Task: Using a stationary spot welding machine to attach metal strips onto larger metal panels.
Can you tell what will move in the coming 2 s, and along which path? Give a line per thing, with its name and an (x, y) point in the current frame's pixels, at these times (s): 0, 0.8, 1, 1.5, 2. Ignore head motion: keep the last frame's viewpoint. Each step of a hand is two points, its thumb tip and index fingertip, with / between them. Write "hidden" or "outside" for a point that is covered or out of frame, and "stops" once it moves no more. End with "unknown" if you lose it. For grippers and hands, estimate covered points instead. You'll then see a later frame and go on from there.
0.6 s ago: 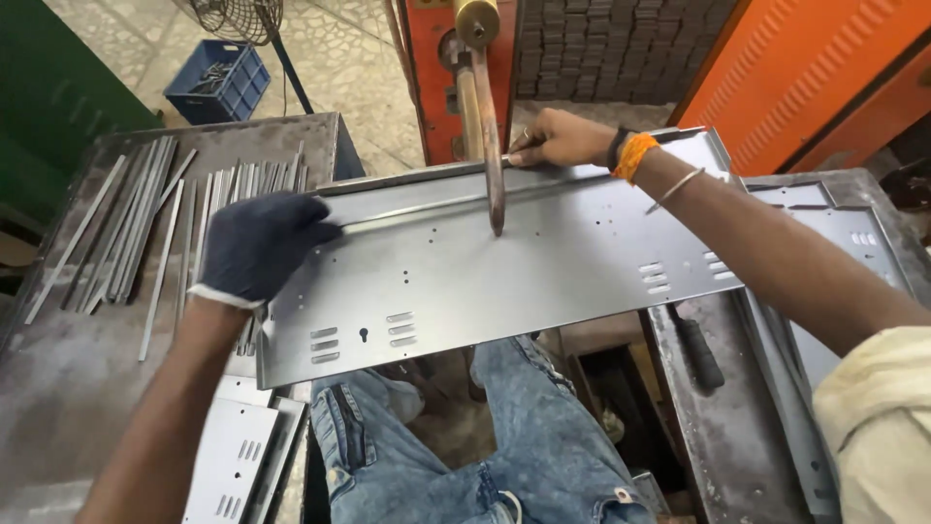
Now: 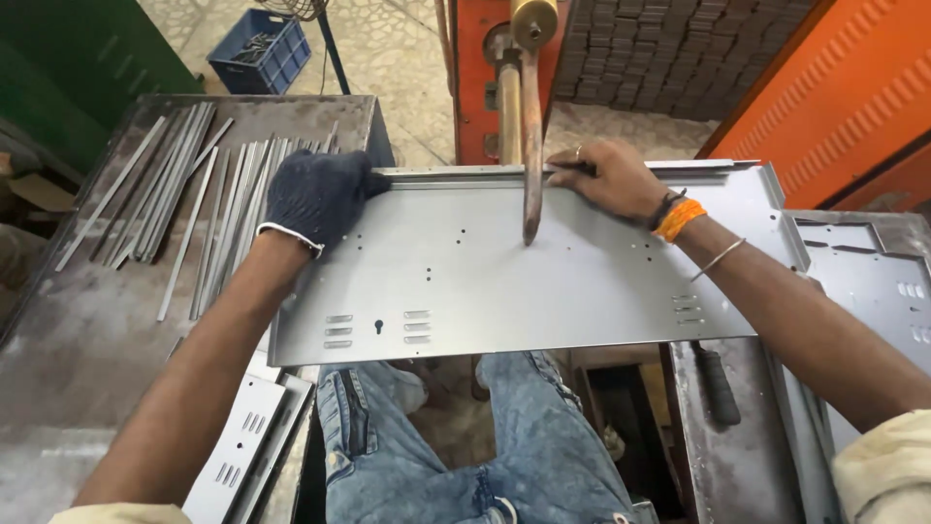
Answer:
long thin metal strip: (547, 176) (529, 170) (529, 170) (529, 169) (545, 175)
left hand: (383, 179)/(359, 179) (347, 183)/(341, 175) (348, 183)/(341, 175) (328, 165)/(336, 144) (360, 189)/(364, 172)
right hand: (553, 186)/(555, 166) (558, 169)/(565, 169) stops

